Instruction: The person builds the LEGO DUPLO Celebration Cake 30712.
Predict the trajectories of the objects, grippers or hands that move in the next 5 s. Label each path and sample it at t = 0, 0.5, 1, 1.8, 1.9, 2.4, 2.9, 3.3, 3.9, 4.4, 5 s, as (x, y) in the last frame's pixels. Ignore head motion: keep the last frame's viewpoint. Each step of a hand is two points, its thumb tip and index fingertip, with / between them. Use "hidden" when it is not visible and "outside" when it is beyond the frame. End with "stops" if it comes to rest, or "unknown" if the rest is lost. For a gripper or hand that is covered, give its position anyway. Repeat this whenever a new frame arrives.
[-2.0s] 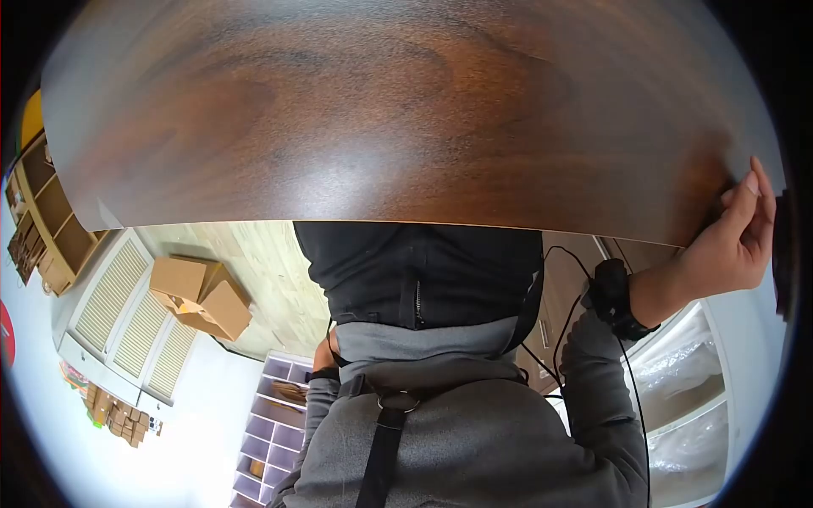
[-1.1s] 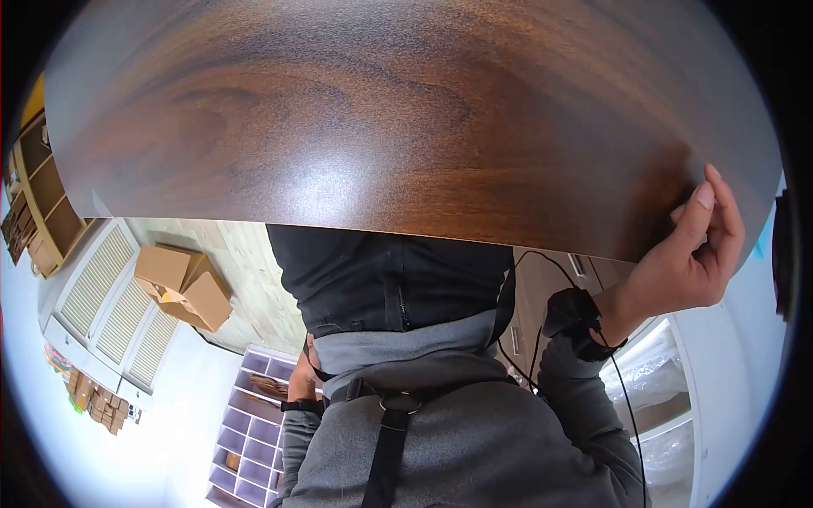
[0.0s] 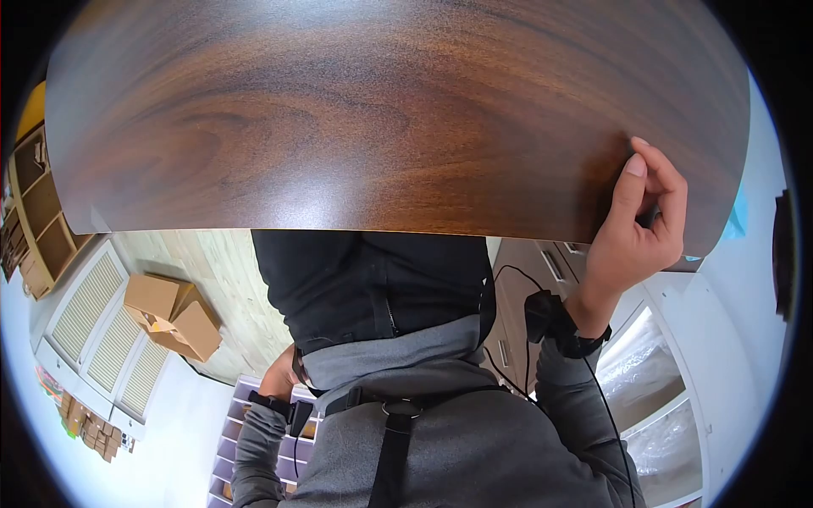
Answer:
left hand: (316, 340)/(329, 332) (330, 366)/(327, 337) (331, 373)/(319, 341) (330, 376)/(312, 343) (329, 375)/(310, 341) (327, 369)/(306, 336) (327, 367)/(308, 334) (328, 365)/(312, 332) stops

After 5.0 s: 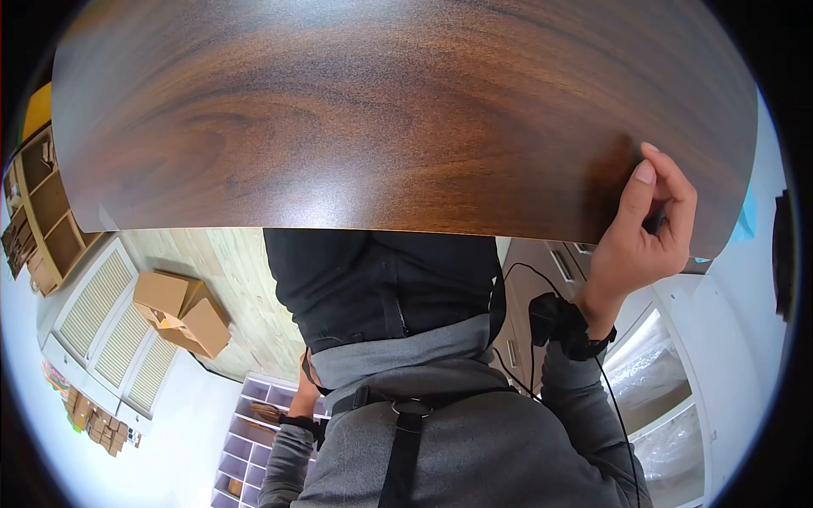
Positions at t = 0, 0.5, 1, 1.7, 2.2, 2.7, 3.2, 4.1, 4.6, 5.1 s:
left hand: (335, 364)/(324, 337) (313, 340)/(309, 325) (193, 295)/(183, 293) unknown
right hand: (640, 154)/(645, 141) (638, 153)/(643, 140) (645, 165)/(650, 148) (659, 166)/(665, 160) (596, 45)/(616, 34) outside unknown

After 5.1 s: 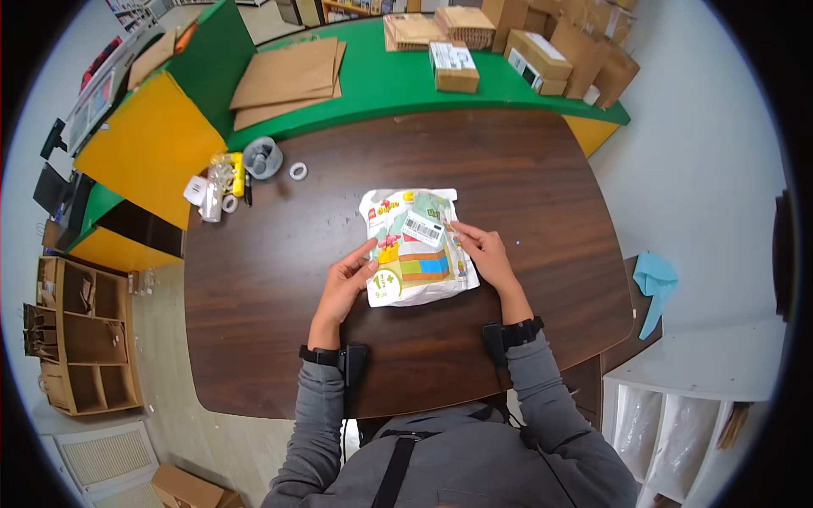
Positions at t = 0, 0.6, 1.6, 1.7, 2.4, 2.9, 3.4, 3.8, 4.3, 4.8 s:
white DUPLO bag: (417, 248) (422, 275) (395, 329) (383, 333) (294, 304) (287, 309) stops
lime green square brick: hidden hidden (394, 248) (394, 248) (395, 229) (400, 242) (415, 259) (412, 247) (418, 252) (407, 235)
yellow square brick: hidden hidden (384, 265) (384, 265) (387, 250) (392, 262) (392, 262) (392, 252) (400, 254) (409, 256)
coral flower piece: hidden hidden hidden hidden (383, 299) (383, 299) hidden hidden hidden (389, 251)
brown rectangular plate: hidden hidden (425, 266) (425, 266) hidden hidden (438, 268) (435, 254) (459, 230) (457, 224)
left hand: (375, 260)/(376, 238) (361, 285)/(369, 268) (301, 347)/(328, 340) (285, 359)/(317, 340) (250, 348)/(241, 340) (318, 353)/(288, 331) (418, 329)/(401, 281) (446, 288)/(423, 235) (419, 252)/(416, 237) (409, 238)/(402, 221)
right hand: (460, 235)/(453, 222) (475, 264)/(462, 250) (462, 344)/(445, 307) (447, 348)/(428, 311) (396, 256)/(385, 225) (394, 264)/(398, 228) (430, 251)/(429, 234) (444, 236)/(448, 229) (452, 224)/(461, 219) (444, 236)/(456, 211)

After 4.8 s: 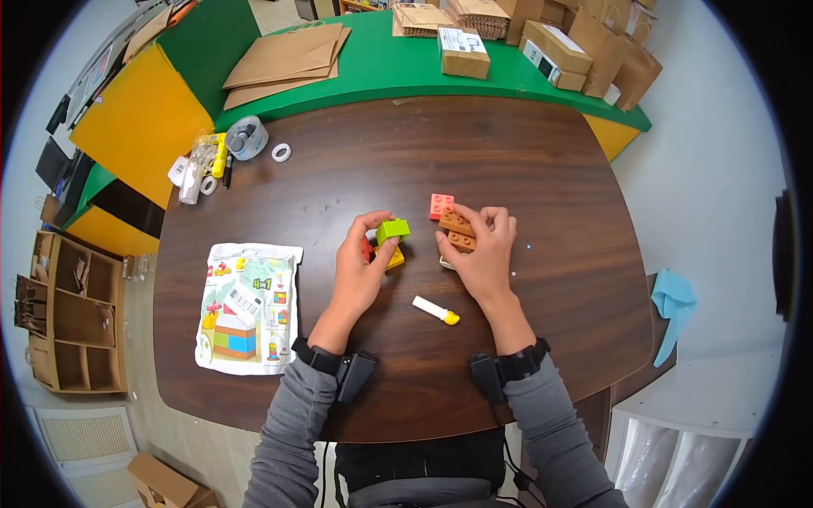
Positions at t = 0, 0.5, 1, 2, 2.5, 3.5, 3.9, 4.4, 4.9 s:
blue square brick: (436, 264) (436, 264) (436, 264) (436, 264) (436, 264) (448, 212) (435, 212) stops
lime green square brick: (393, 231) (397, 230) (397, 230) (403, 230) (423, 239) (429, 244) stops
yellow square brick: (394, 258) (408, 271) (408, 279) (408, 279) (413, 285) stops
coral flower piece: (367, 249) (379, 252) (380, 244) (380, 244) (396, 251) (397, 254) (396, 253) stops
brown rectangular plate: (462, 240) (471, 242) (474, 241) (473, 246) (469, 241) (472, 218) (473, 209) (473, 207) (474, 230)
left hand: (395, 235)/(387, 213) (393, 244)/(386, 216) (383, 258)/(388, 216) (400, 246)/(395, 219) (396, 262)/(408, 227) (409, 258)/(410, 235) (412, 259)/(410, 236) (412, 259)/(410, 236) (417, 259)/(406, 224)
right hand: (440, 236)/(457, 205) (444, 234)/(471, 205) (453, 233)/(470, 211) (452, 235)/(465, 215) (458, 244)/(460, 223) (464, 224)/(473, 210) (473, 219)/(483, 208) (467, 221)/(483, 211) (466, 237)/(481, 198)

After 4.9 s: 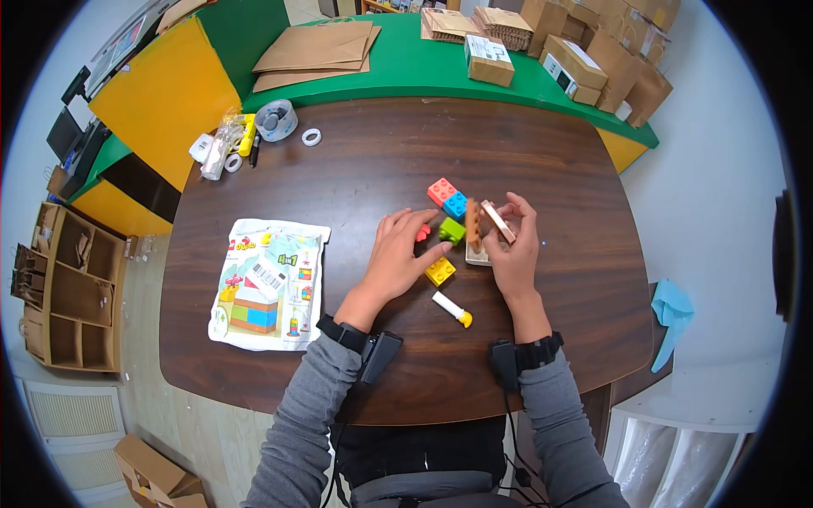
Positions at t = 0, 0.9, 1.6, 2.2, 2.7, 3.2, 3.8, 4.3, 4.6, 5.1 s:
white DUPLO bag: (269, 284) (269, 284) (269, 284) (289, 288) (379, 285) (370, 279) (259, 258) (275, 227) (335, 194) (315, 198)
folded instruction leaflet: hidden hidden hidden hidden hidden hidden hidden (127, 224) (447, 272) (465, 283)
lime green square brick: (452, 231) (432, 240) (439, 248) stops
brown rectangular plate: (473, 225) (462, 238) (462, 233) (467, 230) (466, 232) (466, 233) (469, 232) (465, 236) (472, 238) (484, 241)
brown rectangular plate: (498, 221) (479, 222) hidden hidden hidden hidden hidden hidden hidden hidden
left hand: (444, 245)/(434, 212) (442, 247)/(435, 213) (331, 247)/(320, 197) (304, 239)/(305, 227) (349, 331)/(369, 328) (376, 328)/(407, 299) (227, 285)/(234, 258) (68, 305)/(54, 270) (378, 309)/(402, 265) (337, 262)/(346, 219)
right hand: (489, 227)/(506, 193) (453, 243)/(459, 220) (471, 228)/(473, 218) (479, 224)/(481, 212) (479, 225)/(480, 215) (480, 226)/(480, 218) (481, 226)/(480, 218) (484, 224)/(482, 219) (477, 246)/(472, 222) (474, 232)/(481, 211)

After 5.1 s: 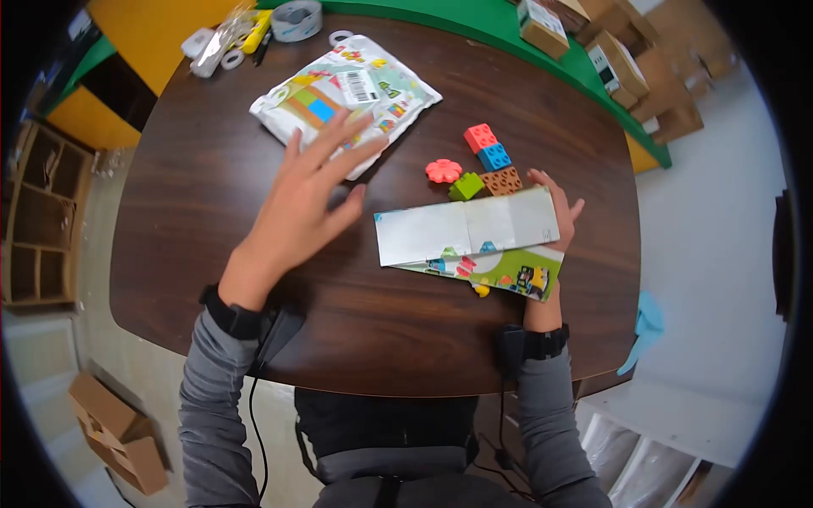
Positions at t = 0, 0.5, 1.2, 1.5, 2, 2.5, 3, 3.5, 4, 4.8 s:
white DUPLO bag: (346, 102) (283, 137) (247, 181) (252, 181) (259, 175) (261, 178) stops
folded instruction leaflet: (473, 241) (473, 241) (473, 241) (473, 241) (452, 244) (465, 246) (481, 233) (436, 260) (440, 261) (453, 262)
left hand: (354, 190)/(382, 137) (336, 205)/(307, 180) (348, 204)/(319, 174) (363, 218)/(343, 191) (362, 209)/(348, 186) (369, 216)/(359, 193) (410, 260)/(411, 228) (484, 234)/(488, 233) (399, 168)/(464, 197) (357, 161)/(441, 187)
right hand: (516, 193)/(528, 172) (535, 138)/(530, 120) (442, 209)/(438, 172) (460, 287)/(461, 225) (462, 320)/(449, 280) (485, 318)/(468, 280) (479, 282)/(484, 247) (466, 272)/(454, 210) (543, 276)/(483, 215) (599, 237)/(563, 185)

